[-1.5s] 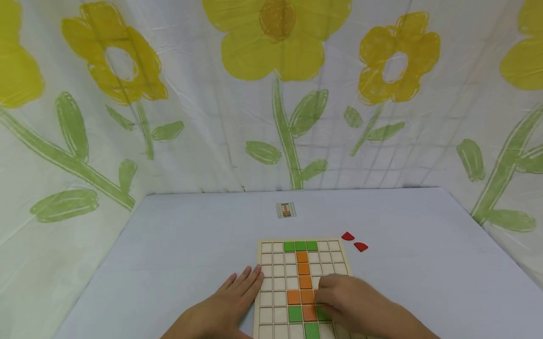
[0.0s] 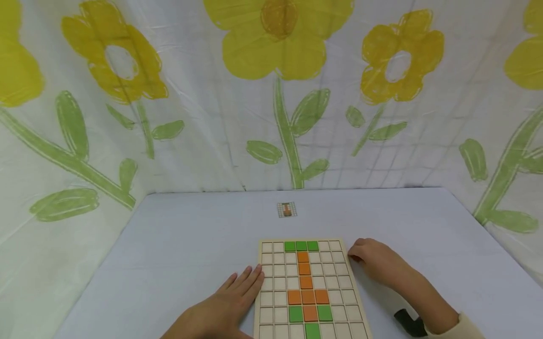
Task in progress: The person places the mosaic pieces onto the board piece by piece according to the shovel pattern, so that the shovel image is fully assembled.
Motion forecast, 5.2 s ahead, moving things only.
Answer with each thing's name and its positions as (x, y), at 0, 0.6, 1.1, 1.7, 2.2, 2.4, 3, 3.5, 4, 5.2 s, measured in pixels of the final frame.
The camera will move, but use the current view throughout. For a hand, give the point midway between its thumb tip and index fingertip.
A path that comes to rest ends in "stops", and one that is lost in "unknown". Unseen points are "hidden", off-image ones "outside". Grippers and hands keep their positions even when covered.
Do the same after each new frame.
red quarter-circle mosaic piece: hidden (341, 270) (308, 309) (302, 322) (297, 333) stops
red quarter-circle mosaic piece: (372, 264) (372, 264) (372, 264) (372, 264) (372, 264) (372, 264) (367, 273) (365, 277) hidden (331, 323)
right hand: (348, 259) (334, 276) (305, 310) outside (292, 338) outside (357, 274) (358, 279) (356, 287) (322, 325)

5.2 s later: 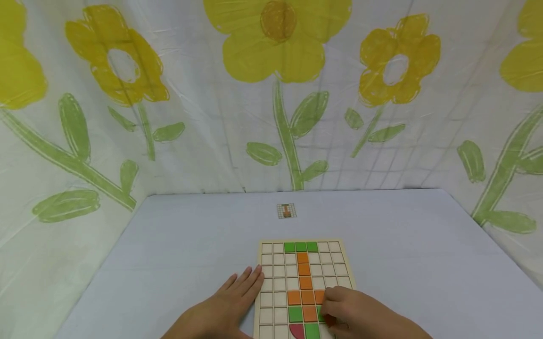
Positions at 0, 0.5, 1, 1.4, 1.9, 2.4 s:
red quarter-circle mosaic piece: (329, 320) hidden hidden hidden (324, 331) hidden
right hand: (322, 326) (313, 337) (312, 338) outside outside unknown

